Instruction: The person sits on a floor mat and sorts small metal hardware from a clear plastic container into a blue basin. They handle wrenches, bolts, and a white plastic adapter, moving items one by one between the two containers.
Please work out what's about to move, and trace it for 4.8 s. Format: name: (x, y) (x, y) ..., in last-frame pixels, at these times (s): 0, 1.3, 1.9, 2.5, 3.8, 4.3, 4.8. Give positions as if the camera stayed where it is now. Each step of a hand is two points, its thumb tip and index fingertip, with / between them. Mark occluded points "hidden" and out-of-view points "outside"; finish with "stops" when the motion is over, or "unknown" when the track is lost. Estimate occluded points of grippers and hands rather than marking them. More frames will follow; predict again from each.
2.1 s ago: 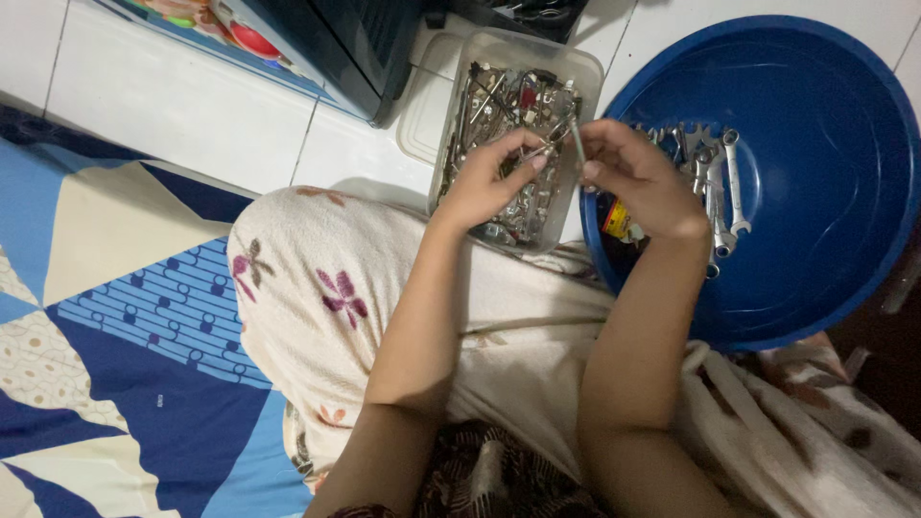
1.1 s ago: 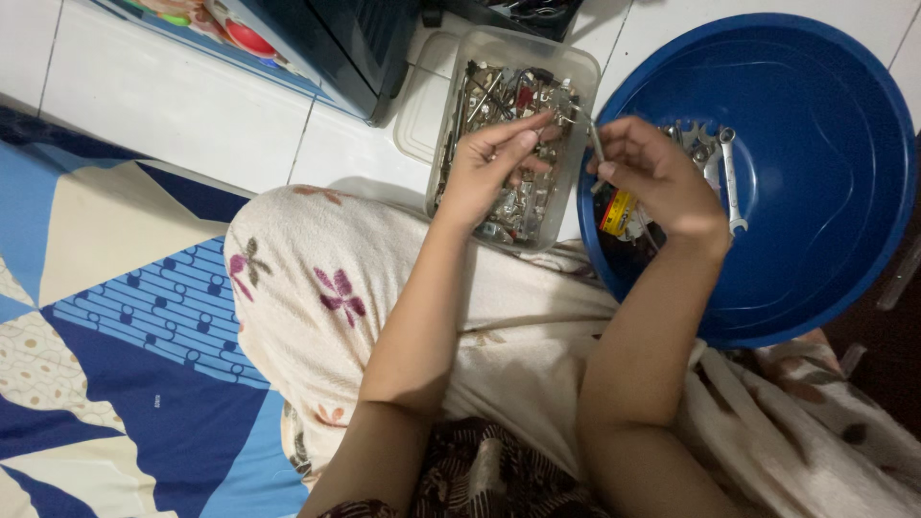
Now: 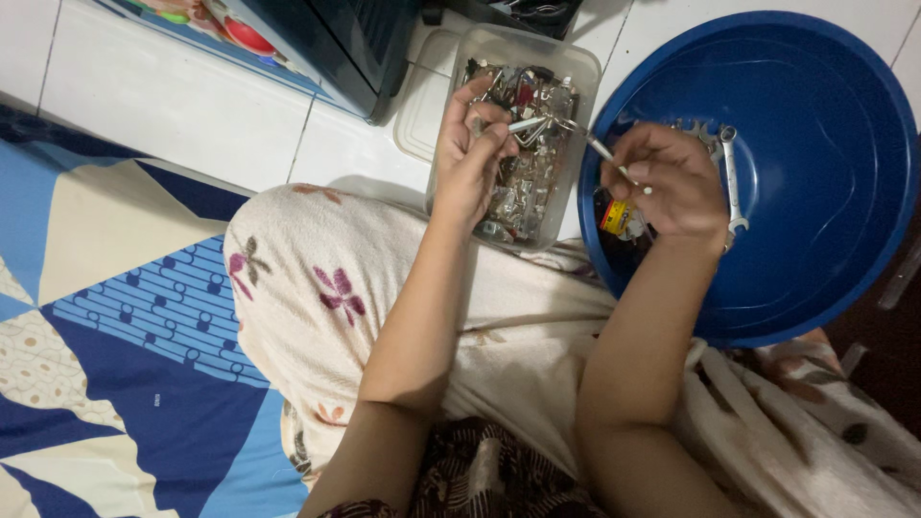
small clear packet of hardware: hidden hidden hidden (513, 170) (619, 188) hidden hidden
left hand: (501, 128)/(486, 79) (561, 155)/(572, 122) (476, 161)/(484, 143) (505, 148)/(497, 162) (604, 216)/(621, 193) (461, 120)/(465, 110) (401, 111)/(424, 97)
right hand: (635, 171)/(626, 161) (667, 188)/(672, 134) (499, 219)/(492, 202) (526, 177)/(520, 155) (637, 163)/(639, 146) (523, 134)/(516, 123) (450, 138)/(452, 118)

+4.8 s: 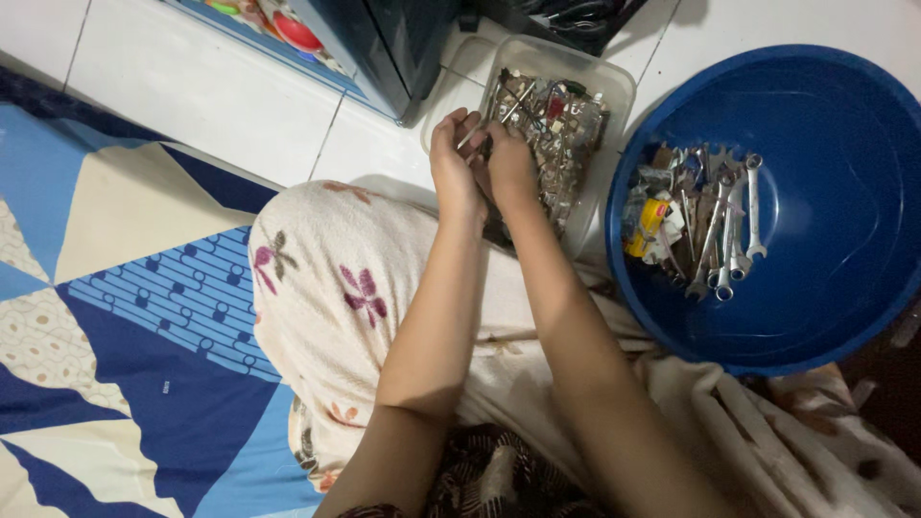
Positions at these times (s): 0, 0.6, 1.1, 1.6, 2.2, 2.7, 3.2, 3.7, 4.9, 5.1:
small open-ended wrench: hidden hidden hidden (490, 210) (663, 226) (670, 240) (649, 229) stops
small white plastic adapter: hidden hidden hidden hidden hidden hidden hidden hidden (653, 193) (656, 214)
left hand: (443, 124)/(465, 111) (441, 124)/(463, 113) (454, 122)/(476, 113) (488, 134)/(495, 117) (634, 204)/(646, 174) (652, 260)/(669, 225) (519, 125)/(521, 108) (486, 124)/(482, 114) (634, 216)/(644, 175) (641, 246)/(663, 185)
right hand: (485, 152)/(488, 132) (479, 186)/(484, 179) (489, 163)/(497, 162) (494, 198)/(497, 200) (662, 237)/(652, 216) (663, 236)/(664, 220) (637, 182)/(637, 166) (474, 208)/(476, 180) (657, 203)/(660, 178) (665, 223)/(665, 209)

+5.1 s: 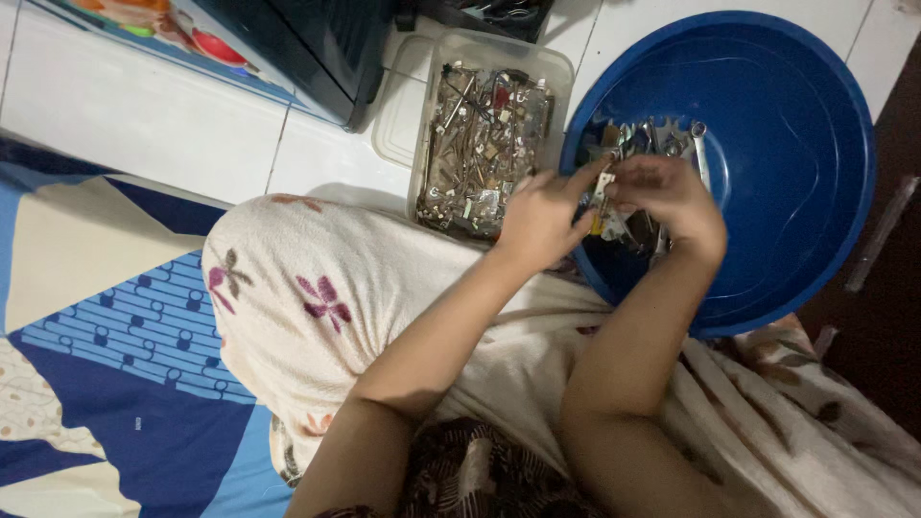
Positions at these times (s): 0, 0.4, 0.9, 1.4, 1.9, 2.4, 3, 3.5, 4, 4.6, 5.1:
long thin metal rod: hidden hidden hidden hidden (483, 126) (516, 106) (546, 109) (624, 132) (647, 149) (584, 192) (568, 181)
left hand: (591, 216)/(603, 154) (606, 206)/(602, 152) (373, 101)/(404, 91) (375, 110)/(393, 99) (427, 113)/(443, 103) (484, 154)/(487, 128) (501, 156)/(496, 98) (578, 189)/(586, 170) (593, 179)/(591, 164) (559, 186)/(541, 160) (539, 167)/(521, 135)
right hand: (614, 192)/(613, 179) (619, 168)/(622, 158) (454, 167)/(449, 154) (427, 164)/(443, 160) (479, 140)/(481, 146) (504, 124)/(505, 126) (592, 92)/(590, 81) (645, 109)/(651, 95) (695, 130)/(709, 130) (610, 212)/(621, 207) (604, 215)/(601, 218)

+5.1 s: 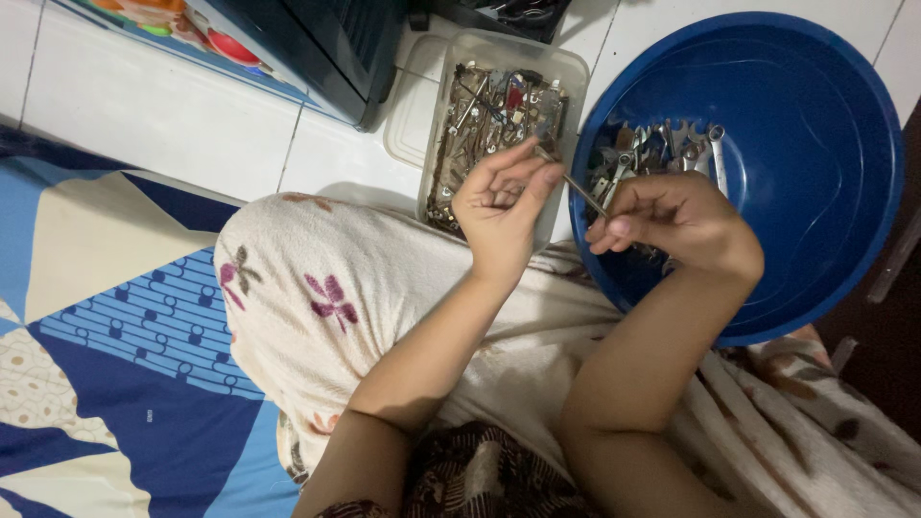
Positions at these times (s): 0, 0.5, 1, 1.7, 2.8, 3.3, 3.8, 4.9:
long thin metal rod: (578, 189) (654, 177) (617, 181) hidden hidden hidden hidden hidden
thick silver metal pin: hidden hidden hidden hidden (462, 92) (492, 110) (533, 154) hidden
left hand: (549, 174)/(532, 142) (614, 224)/(614, 216) (606, 229)/(599, 213) (514, 147)/(504, 121) (449, 113)/(452, 109) (491, 122)/(488, 97) (524, 144)/(526, 128) (466, 187)/(444, 162)
right hand: (615, 223)/(612, 225) (695, 130)/(695, 142) (621, 142)/(629, 150) (593, 115)/(601, 105) (464, 109)/(473, 111) (495, 137)/(494, 130) (553, 156)/(544, 162) (456, 198)/(470, 181)

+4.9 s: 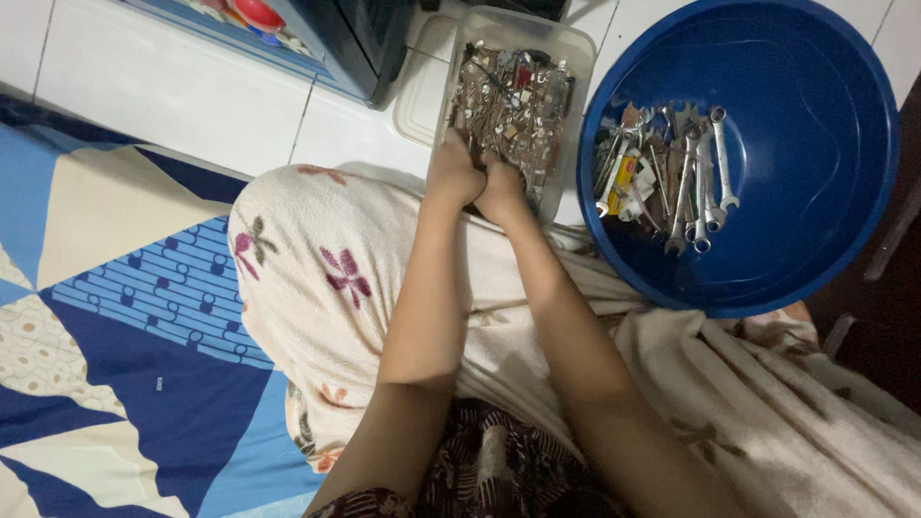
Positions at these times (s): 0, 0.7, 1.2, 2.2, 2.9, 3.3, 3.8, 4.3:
small dark metal piece: hidden (566, 149) (637, 137) hidden hidden hidden hidden hidden
left hand: (479, 166)/(456, 139) (584, 158)/(584, 118) (627, 202)/(629, 163) (592, 137)/(593, 115) (511, 148)/(519, 131) (537, 125)/(542, 101) (631, 174)/(642, 134) (624, 149)/(633, 120)
right hand: (467, 177)/(480, 161) (604, 161)/(593, 128) (637, 143)/(638, 144) (630, 111)/(618, 87) (530, 159)/(523, 126) (568, 136)/(554, 108) (640, 132)/(646, 122) (686, 106)/(686, 100)

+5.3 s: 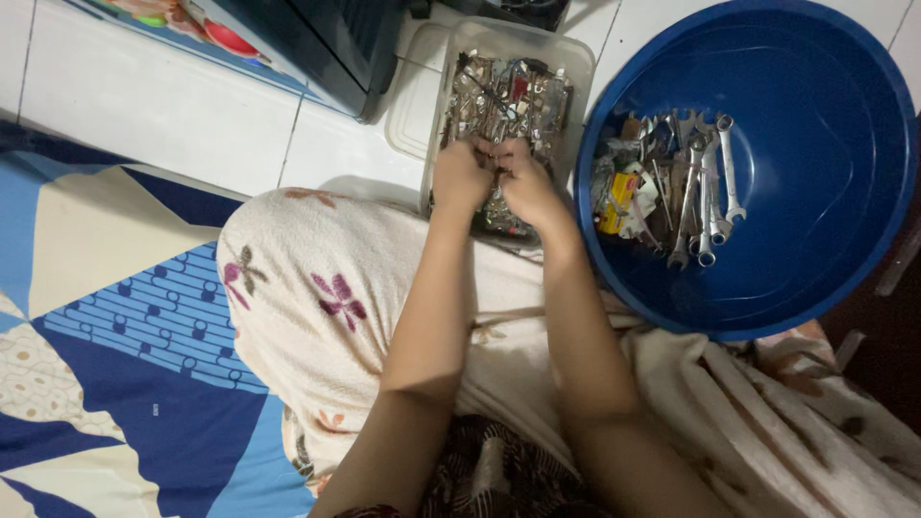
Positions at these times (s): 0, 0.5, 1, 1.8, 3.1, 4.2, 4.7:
small clear packet of hardware: hidden hidden hidden (635, 169) hidden (460, 167) (460, 167)
short metal bolt: hidden hidden hidden hidden (457, 166) (637, 205) (637, 208)
left hand: (488, 161)/(490, 150) (498, 159)/(501, 141) (607, 196)/(617, 162) (623, 204)/(622, 154) (450, 177)/(451, 169) (605, 207)/(621, 178) (625, 228)/(632, 206)
right hand: (507, 175)/(502, 150) (516, 175)/(502, 143) (643, 170)/(646, 155) (657, 154)/(656, 147) (484, 189)/(470, 163) (661, 202)/(671, 185) (652, 199)/(650, 190)

